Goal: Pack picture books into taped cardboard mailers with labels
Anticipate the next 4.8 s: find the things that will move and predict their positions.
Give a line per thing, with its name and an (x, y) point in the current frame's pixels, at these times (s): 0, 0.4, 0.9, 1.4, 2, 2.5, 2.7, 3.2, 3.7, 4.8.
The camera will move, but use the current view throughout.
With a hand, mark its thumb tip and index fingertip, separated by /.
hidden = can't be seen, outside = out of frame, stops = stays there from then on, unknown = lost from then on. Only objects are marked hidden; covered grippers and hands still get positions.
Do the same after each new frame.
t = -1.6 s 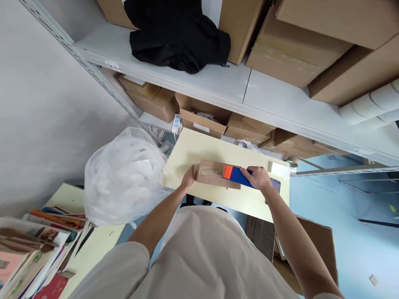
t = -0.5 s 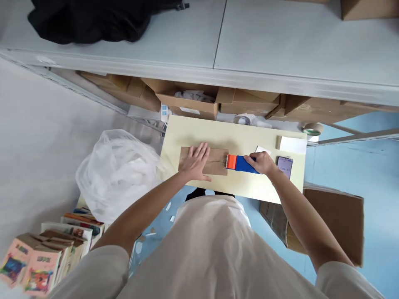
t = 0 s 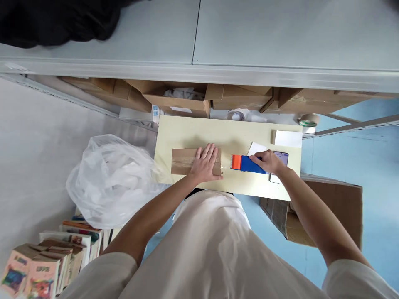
small cardboard mailer box: (196, 161) (197, 161) (193, 165) (195, 163) (195, 155) (191, 158) (193, 156) (209, 153) (220, 154) (199, 154)
blue and orange tape dispenser: (249, 164) (239, 163) (252, 172) (253, 175) (253, 175) (251, 174) (252, 174) (242, 174) (239, 162) (229, 180)
left hand: (223, 179)/(218, 150) (224, 177)/(223, 163) (215, 170)/(212, 149) (174, 169)/(177, 156) (181, 156)/(180, 146) (194, 159)/(192, 141) (207, 165)/(211, 144) (230, 156)/(231, 144) (246, 143)/(239, 146) (215, 145)/(212, 141)
right hand: (250, 157)/(258, 167) (230, 157)/(237, 162) (249, 179)/(252, 176) (219, 177)/(227, 160) unknown

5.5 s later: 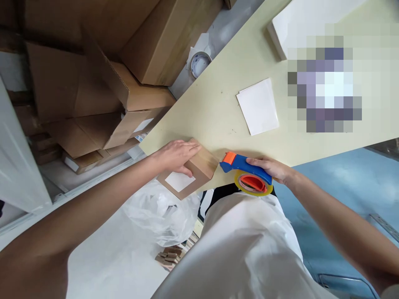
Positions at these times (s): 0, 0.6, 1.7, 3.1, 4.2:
small cardboard mailer box: (186, 170) (179, 160) (184, 167) (175, 165) (175, 157)
blue and orange tape dispenser: (247, 173) (205, 142) (236, 191) (218, 176) (228, 187)
left hand: (193, 176)/(204, 149) (174, 148)/(168, 129) (178, 148)/(169, 129) (179, 154)/(157, 138) (181, 150)/(159, 129)
right hand: (246, 160)/(242, 168) (208, 124)/(202, 133) (244, 199)/(241, 176) (224, 182)/(225, 159) (235, 197)/(233, 174)

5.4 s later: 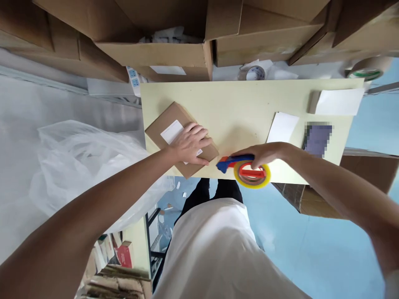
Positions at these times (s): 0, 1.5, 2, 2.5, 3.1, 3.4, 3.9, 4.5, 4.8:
small cardboard mailer box: (181, 140) (196, 138) (193, 137) (203, 145) (212, 141) (209, 145) stops
white adhesive label: (282, 128) (282, 128) (282, 128) (282, 128) (282, 128) (282, 128) (282, 128) (274, 141) (279, 139)
left hand: (211, 163)/(211, 144) (187, 153)/(158, 120) (179, 168)/(154, 141) (172, 163)/(175, 151) (182, 144)/(181, 139) (186, 142)/(173, 120) (276, 148)/(278, 135) (285, 151)/(283, 144) (286, 139)/(289, 138)

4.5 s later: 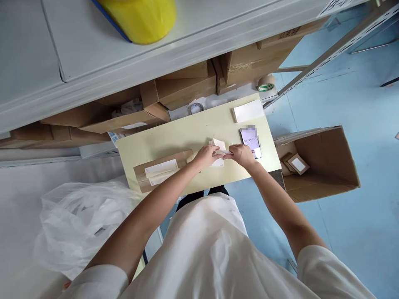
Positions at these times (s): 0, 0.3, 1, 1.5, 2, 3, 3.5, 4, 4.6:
white adhesive label: (218, 150) (220, 148) (217, 152) (194, 141) (193, 139) (174, 181) (96, 245) (70, 257) (83, 234)
left hand: (222, 156)/(221, 151) (217, 148)/(221, 146) (216, 148)/(217, 149) (212, 149)/(220, 151) (209, 144)/(208, 148) (148, 204)/(153, 198) outside/(86, 275) outside/(85, 290) (83, 275)/(99, 272)
right hand: (220, 156)/(232, 157) (227, 151)/(231, 152) (221, 154)/(227, 135) (216, 150)/(214, 151) (215, 157)/(220, 142) (182, 172)/(185, 155) (99, 275)/(84, 278) outside/(73, 295) (92, 275)/(91, 267)

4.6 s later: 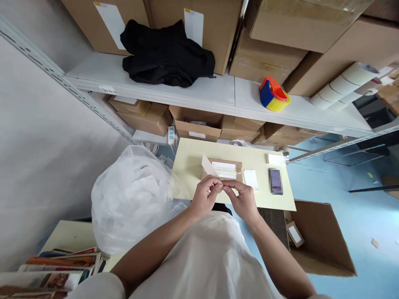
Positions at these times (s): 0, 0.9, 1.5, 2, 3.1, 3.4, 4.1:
white adhesive label: (209, 168) (208, 166) (231, 179) (243, 195) (221, 188) (217, 185) (217, 178)
left hand: (222, 184)/(222, 190) (218, 174)/(218, 180) (206, 143)/(204, 147) unknown
right hand: (224, 187)/(219, 185) (220, 176)/(217, 175) (257, 166)/(256, 171) (263, 165)/(261, 170) (248, 187)/(246, 188) (238, 180)/(238, 184) (234, 170)/(234, 171)

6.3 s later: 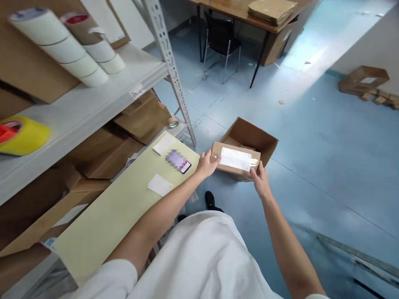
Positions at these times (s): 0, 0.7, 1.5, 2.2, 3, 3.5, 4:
small cardboard mailer box: (236, 159) (245, 153) (245, 153) hidden hidden hidden hidden
white adhesive label: (236, 159) (247, 152) (247, 152) hidden hidden hidden hidden
left hand: (219, 157)/(212, 149) (177, 199)/(175, 194) (151, 256)/(151, 252) outside unknown
right hand: (252, 168)/(257, 159) (209, 174)/(207, 163) (168, 180)/(166, 170) outside outside outside unknown

